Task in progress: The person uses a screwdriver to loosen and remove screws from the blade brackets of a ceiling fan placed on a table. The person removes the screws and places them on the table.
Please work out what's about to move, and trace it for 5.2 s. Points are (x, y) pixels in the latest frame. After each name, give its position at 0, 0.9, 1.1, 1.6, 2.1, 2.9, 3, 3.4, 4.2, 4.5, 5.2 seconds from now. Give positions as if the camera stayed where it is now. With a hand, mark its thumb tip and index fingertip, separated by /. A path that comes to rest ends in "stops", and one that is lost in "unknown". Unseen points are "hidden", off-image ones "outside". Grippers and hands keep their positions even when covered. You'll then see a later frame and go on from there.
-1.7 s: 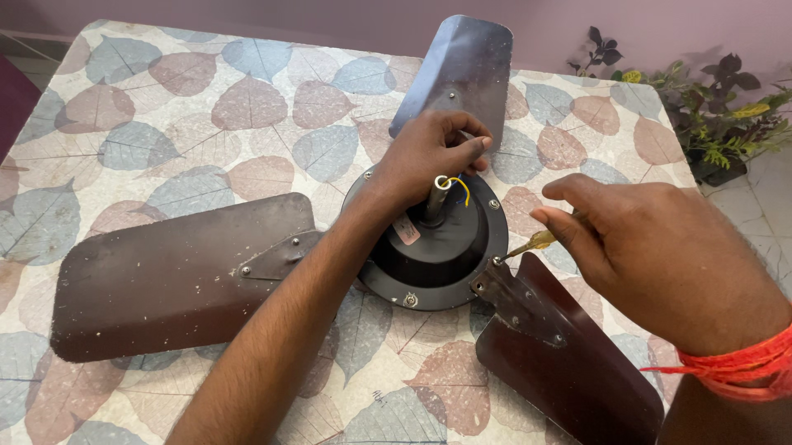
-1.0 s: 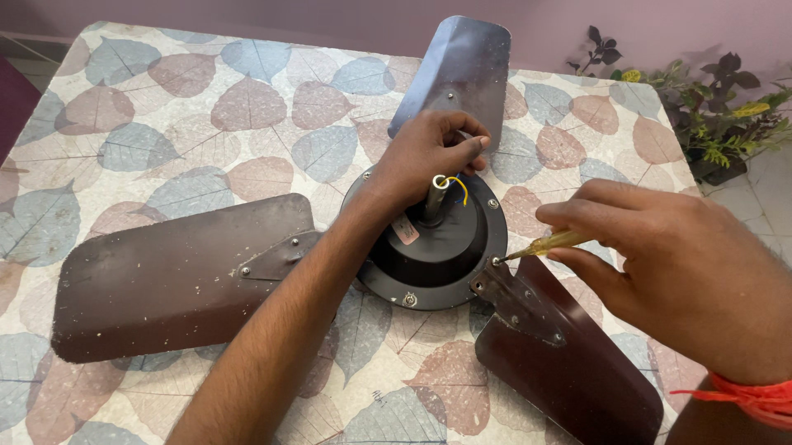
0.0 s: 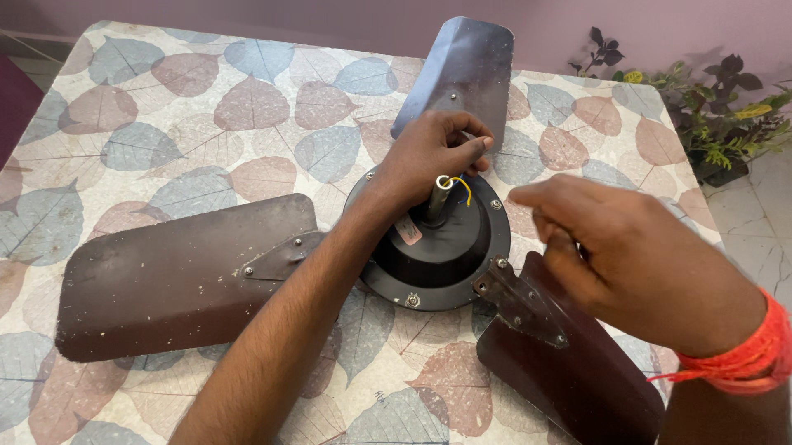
yellow-handled screwdriver: (572, 247) hidden hidden hidden hidden (557, 186) (560, 187) (504, 294) hidden hidden hidden
small silver screw: (501, 263) hidden hidden (513, 254) (521, 234) (531, 209) (531, 207) (462, 298) hidden hidden (369, 368)
right hand: (553, 242)/(526, 202) (504, 271)/(484, 242) (505, 271)/(483, 240) (517, 262)/(506, 234) (542, 225)/(536, 197) (540, 212)/(540, 200) (538, 211)/(540, 201) (476, 312)/(472, 292) (376, 378)/(359, 359) (379, 379)/(358, 356) (384, 374)/(361, 353)

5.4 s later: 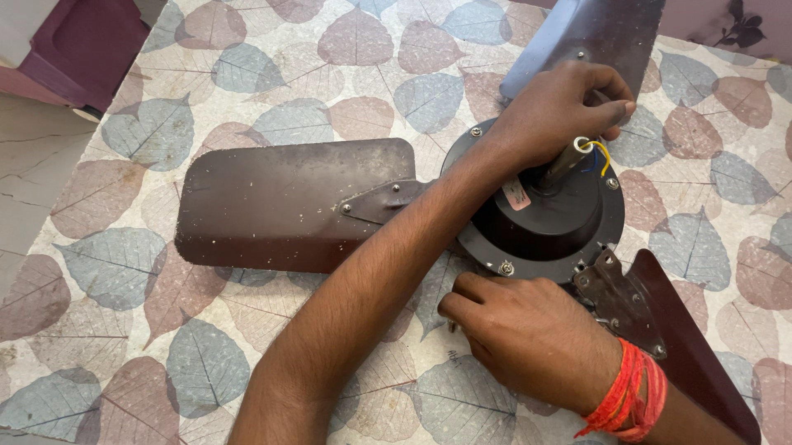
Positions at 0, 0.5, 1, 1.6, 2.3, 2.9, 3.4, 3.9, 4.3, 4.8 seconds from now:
yellow-handled screwdriver: hidden (624, 286) outside outside outside outside hidden hidden hidden (730, 211)
dark brown fan blade: (671, 346) (671, 346) (668, 391) (707, 396) (788, 335) (772, 327) outside stops
left hand: (630, 108)/(625, 102) (630, 111)/(623, 105) (627, 108)/(622, 103) (625, 110)/(619, 107) (621, 113)/(614, 111) (619, 114)/(612, 111) (612, 118)/(611, 114) (651, 94)/(627, 119) (623, 204)/(569, 168) (564, 210)/(573, 166)
right hand: (474, 337)/(450, 311) (583, 306)/(595, 267) (592, 316)/(637, 284) (609, 306)/(646, 284) (670, 255)/(705, 234) (662, 257)/(688, 231) (636, 236)/(657, 207) (584, 251)/(597, 203) (583, 261)/(602, 209) (688, 214)/(696, 201)

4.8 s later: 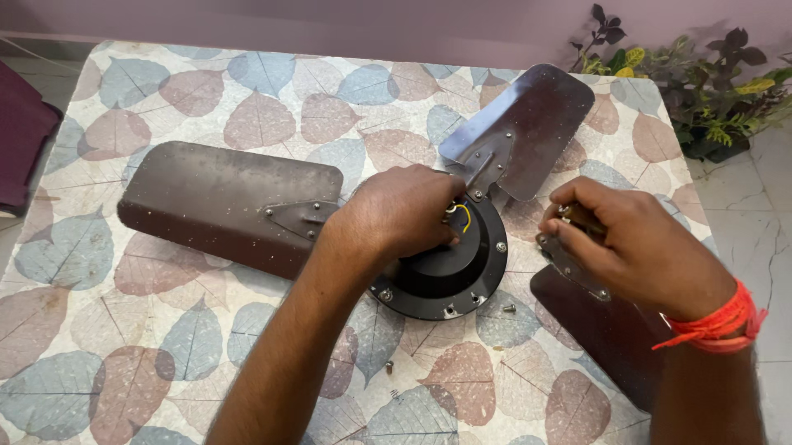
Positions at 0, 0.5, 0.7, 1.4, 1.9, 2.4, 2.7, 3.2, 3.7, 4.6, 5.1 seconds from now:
yellow-handled screwdriver: (579, 219) (564, 230) (547, 231) (532, 243) (537, 251) (529, 254) (527, 252) (517, 256) stops
left hand: (455, 242)/(457, 201) (450, 265)/(437, 210) (449, 265)/(432, 220) (428, 262)/(456, 207) (430, 262)/(460, 201) (428, 263)/(464, 200) (427, 264)/(463, 201) (436, 280)/(454, 201) (441, 297)/(444, 179) (432, 302)/(448, 193) (433, 303)/(447, 194)
right hand: (549, 227)/(556, 213) (556, 233)/(562, 202) (556, 235)/(565, 213) (538, 243)/(548, 213) (545, 244)/(559, 217) (537, 247)/(552, 221) (535, 248)/(549, 219) (502, 263)/(521, 245) (497, 267)/(521, 242) (500, 259)/(523, 235) (502, 273)/(519, 257)

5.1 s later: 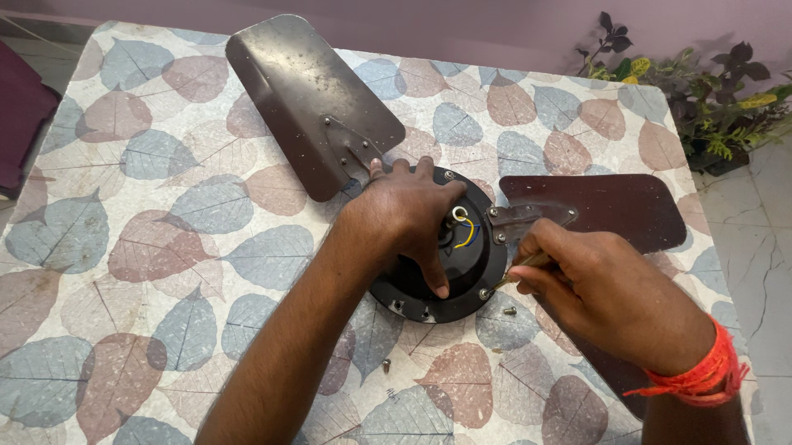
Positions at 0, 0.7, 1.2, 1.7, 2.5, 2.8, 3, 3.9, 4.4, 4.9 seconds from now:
yellow-handled screwdriver: (527, 265) (517, 275) (501, 292) (498, 294) (500, 297) (500, 296) (497, 294) (517, 299) (504, 304) (493, 305)
left hand: (435, 305)/(456, 195) (433, 306)/(459, 195) (431, 306)/(461, 197) (431, 305)/(464, 196) (431, 306)/(464, 195) (431, 303)/(463, 196) (431, 303)/(465, 198) (448, 309)/(467, 193) (480, 231)/(468, 192) (474, 227)/(462, 195)
right hand: (509, 280)/(526, 266) (494, 294)/(518, 274) (517, 314)/(500, 296) (497, 304)/(508, 293) (518, 318)/(511, 305) (524, 319)/(511, 304) (523, 319)/(512, 304) (529, 316)/(547, 317) (508, 308)/(537, 322) (548, 326)/(535, 312)

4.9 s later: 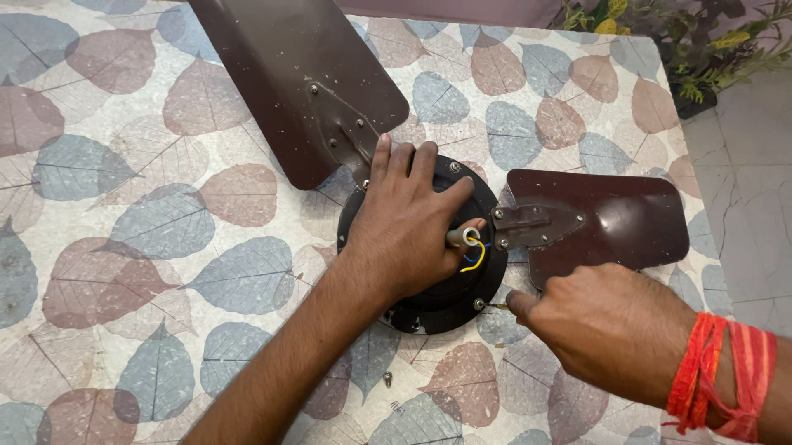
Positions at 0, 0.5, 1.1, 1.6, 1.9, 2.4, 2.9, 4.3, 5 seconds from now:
yellow-handled screwdriver: (502, 307) (493, 303) (515, 309) (543, 316) (516, 310) (523, 307) (529, 304) (522, 307) (534, 299)
left hand: (480, 227)/(462, 189) (476, 229)/(462, 189) (478, 231)/(462, 188) (468, 234)/(454, 187) (468, 236)/(459, 186) (462, 236)/(463, 187) (467, 234)/(460, 185) (477, 231)/(459, 188) (473, 234)/(457, 186)
right hand: (564, 329)/(547, 312) (545, 315)/(516, 284) (493, 311)/(533, 308) (640, 293)/(583, 293) (664, 303)/(595, 333) (605, 354)/(582, 350) (518, 284)/(547, 286) (589, 340)/(530, 313) (548, 322)/(543, 280)

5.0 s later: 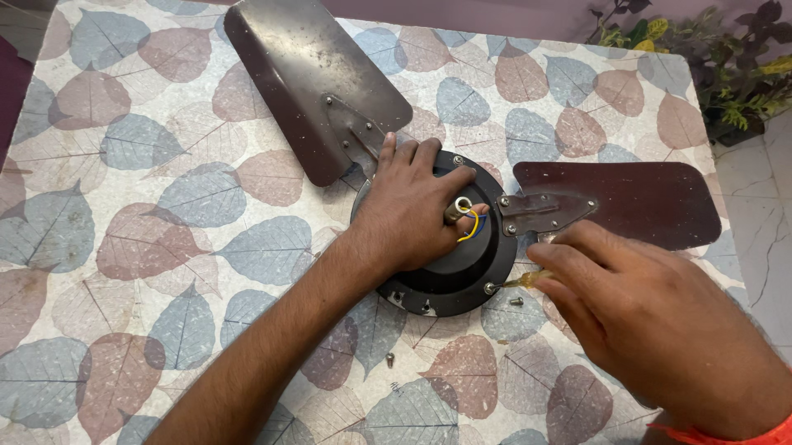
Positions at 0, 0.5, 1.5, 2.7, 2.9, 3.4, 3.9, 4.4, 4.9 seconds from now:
yellow-handled screwdriver: (530, 279) (521, 283) (542, 301) (542, 281) (538, 283) (543, 285) (548, 290) (552, 290) (569, 283)
black ceiling fan motor with attached blades: (434, 235) (435, 236) (445, 252) (439, 249) (438, 248) (445, 253) (460, 275) stops
left hand: (479, 220)/(467, 175) (479, 218)/(466, 176) (471, 218)/(473, 175) (468, 219)/(470, 171) (472, 213)/(467, 170) (469, 215)/(470, 172) (455, 263)/(468, 141) (549, 272)/(561, 260) (566, 298)/(567, 285)
right hand: (541, 301)/(541, 262) (537, 314)/(521, 274) (571, 323)/(578, 299) (574, 280)/(576, 267) (561, 290)/(566, 275) (557, 300)/(560, 271) (561, 302)/(574, 278) (576, 303)/(576, 284) (584, 311)/(581, 290)

